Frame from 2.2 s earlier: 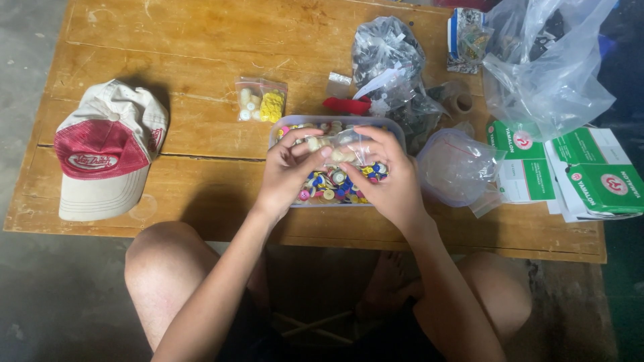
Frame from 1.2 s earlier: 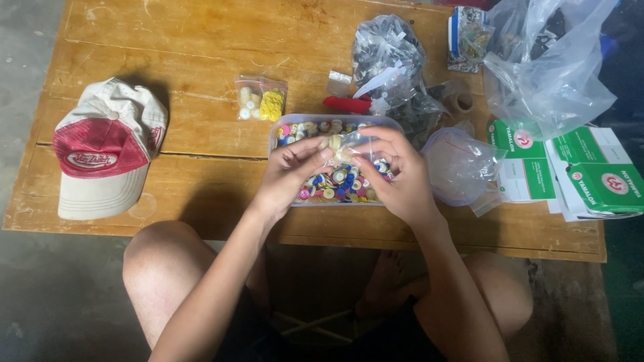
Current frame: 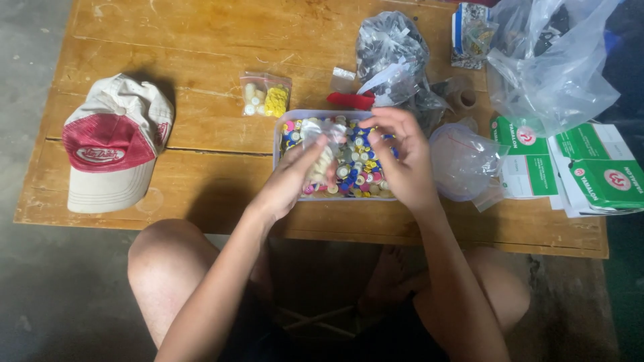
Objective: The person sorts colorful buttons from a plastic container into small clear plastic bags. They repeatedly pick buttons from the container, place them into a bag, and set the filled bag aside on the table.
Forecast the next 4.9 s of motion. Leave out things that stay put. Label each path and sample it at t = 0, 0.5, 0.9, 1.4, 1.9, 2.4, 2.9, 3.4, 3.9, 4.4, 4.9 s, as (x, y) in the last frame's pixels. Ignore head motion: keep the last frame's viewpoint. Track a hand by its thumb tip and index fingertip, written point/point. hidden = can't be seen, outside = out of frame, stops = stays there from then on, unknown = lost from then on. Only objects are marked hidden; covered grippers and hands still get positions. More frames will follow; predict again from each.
small clear zip bag of cream buttons: (321, 151) (298, 149) (304, 122) (332, 142) (324, 139) (317, 120) (321, 135) (336, 147) (338, 146) (339, 144) (349, 152)
left hand: (323, 137)/(339, 147) (272, 113)/(315, 125) (290, 89)/(315, 94) (315, 110)/(346, 124) (309, 104)/(334, 120) (313, 90)/(328, 118) (316, 108)/(331, 133) (338, 127)/(350, 144) (361, 149)/(350, 123) (353, 151)/(352, 123) (343, 144)/(349, 137)
right hand: (370, 133)/(373, 108) (373, 152)/(373, 145) (358, 157)/(359, 151) (360, 141)/(367, 137) (360, 154)/(366, 145) (372, 150)/(365, 144) (361, 150)/(357, 145) (365, 149)/(356, 147) (361, 137)/(359, 126) (364, 133)/(360, 123) (358, 138)/(355, 134)

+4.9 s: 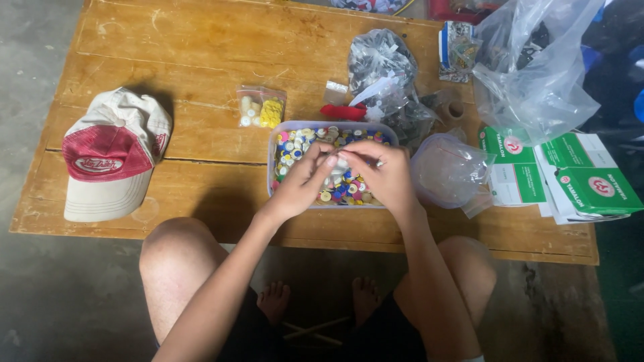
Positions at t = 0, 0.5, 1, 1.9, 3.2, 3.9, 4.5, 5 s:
small clear zip bag of cream buttons: (337, 166) (299, 155) (299, 155) (303, 164) (327, 158) (301, 132) (310, 137) (309, 141)
left hand: (331, 158)/(338, 152) (303, 125)/(306, 134) (309, 136)/(316, 152) (302, 132)/(318, 146) (341, 167)/(334, 149) (310, 137)/(311, 131) (319, 145)/(316, 135) (326, 147)/(317, 134)
right hand: (345, 153)/(342, 149) (342, 171)/(348, 161) (367, 153)/(359, 151) (358, 160)/(357, 158) (345, 146)/(340, 141) (352, 172)/(347, 161) (350, 170)/(346, 164) (350, 164)/(349, 155)

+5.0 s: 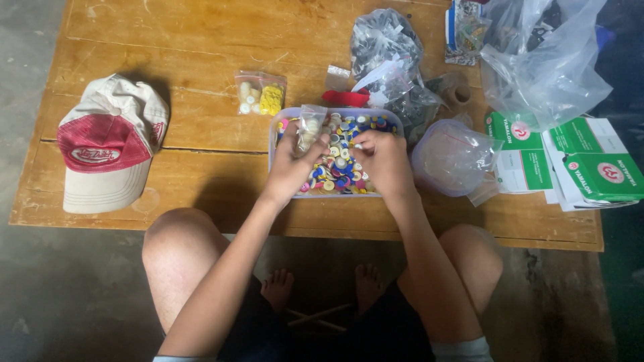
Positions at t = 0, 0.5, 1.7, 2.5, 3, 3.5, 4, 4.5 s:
small clear zip bag of cream buttons: (311, 129) (315, 132) (328, 140) (325, 150) (335, 142) (331, 143) (301, 129) (308, 143)
small white button: (358, 147) hidden (357, 122) hidden hidden hidden hidden hidden
left hand: (329, 135)/(319, 122) (329, 138)/(318, 122) (335, 137)/(343, 132) (342, 156)/(337, 136) (344, 160)/(338, 142) (343, 162)/(335, 139) (320, 138)/(316, 131) (296, 121)/(328, 134)
right hand: (353, 152)/(352, 143) (345, 165)/(338, 160) (360, 122)/(359, 110) (336, 149)/(336, 140) (351, 133)/(349, 139) (349, 141)/(349, 136) (372, 144)/(377, 138) (349, 163)/(355, 160)

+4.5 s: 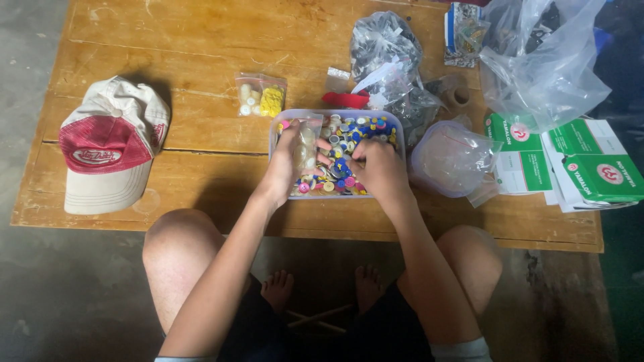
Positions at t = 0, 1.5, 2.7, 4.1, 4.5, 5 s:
small clear zip bag of cream buttons: (307, 142) (330, 138) (319, 139) (329, 140) (330, 150) (329, 145)
small white button: hidden (348, 150) (339, 139) hidden hidden hidden
left hand: (296, 121)/(327, 133) (340, 154)/(332, 133) (337, 149)/(324, 125) (339, 137)/(344, 136) (323, 129)/(333, 139) (352, 159)/(339, 127)
right hand: (349, 162)/(354, 160) (351, 153)/(348, 149) (345, 145)/(344, 135) (344, 138)/(336, 134) (347, 140)/(345, 132) (347, 148)/(340, 136)

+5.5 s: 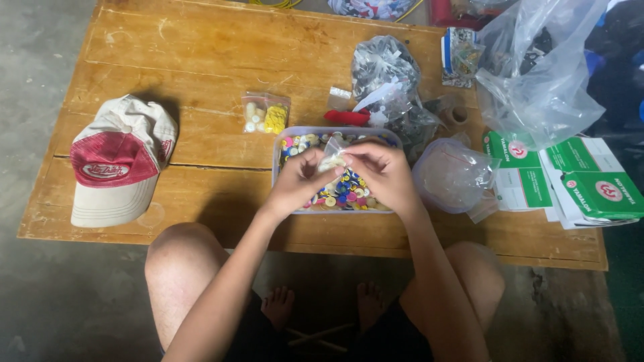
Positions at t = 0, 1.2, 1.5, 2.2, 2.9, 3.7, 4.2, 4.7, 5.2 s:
small clear zip bag of cream buttons: (332, 158) (297, 150) (305, 152) (300, 155) (293, 150) (291, 147) (312, 163) (315, 167) (313, 155)
few cream buttons: hidden hidden hidden (321, 184) (327, 162) (335, 149) (363, 159) (355, 170) (351, 170)
left hand: (344, 170)/(338, 170) (318, 156)/(307, 151) (307, 161)/(304, 152) (319, 165)/(307, 153) (317, 157)/(308, 147) (320, 154)/(310, 142) (321, 178)/(313, 161) (320, 182)/(317, 166) (342, 159)/(332, 150)
right hand: (346, 158)/(341, 148) (338, 177)/(332, 165) (324, 184)/(320, 176) (322, 192)/(320, 185) (329, 166)/(329, 159) (338, 153)/(336, 145) (359, 145)/(354, 154) (354, 151)/(337, 159) (349, 151)/(340, 155)

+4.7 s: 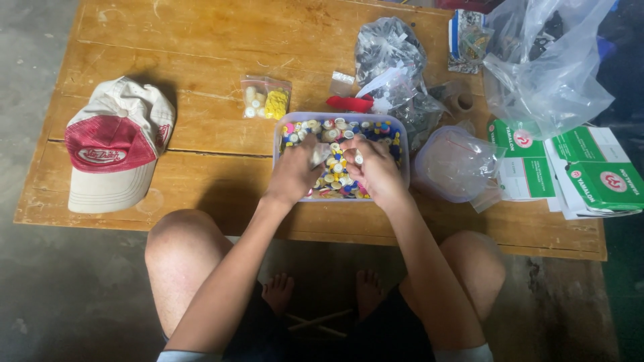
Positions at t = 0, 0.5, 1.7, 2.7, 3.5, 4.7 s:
small clear zip bag of cream buttons: (318, 154) (316, 141) (335, 163) (328, 156) (312, 119) (341, 145)
left hand: (323, 170)/(319, 153) (346, 145)/(336, 137) (357, 173)/(343, 161) (348, 164)/(337, 149) (329, 137)/(314, 122) (337, 134)/(349, 121)
right hand: (357, 138)/(340, 147) (352, 138)/(343, 142) (358, 134)/(335, 125) (331, 155)/(334, 151) (366, 132)/(365, 119) (354, 133)/(350, 125)

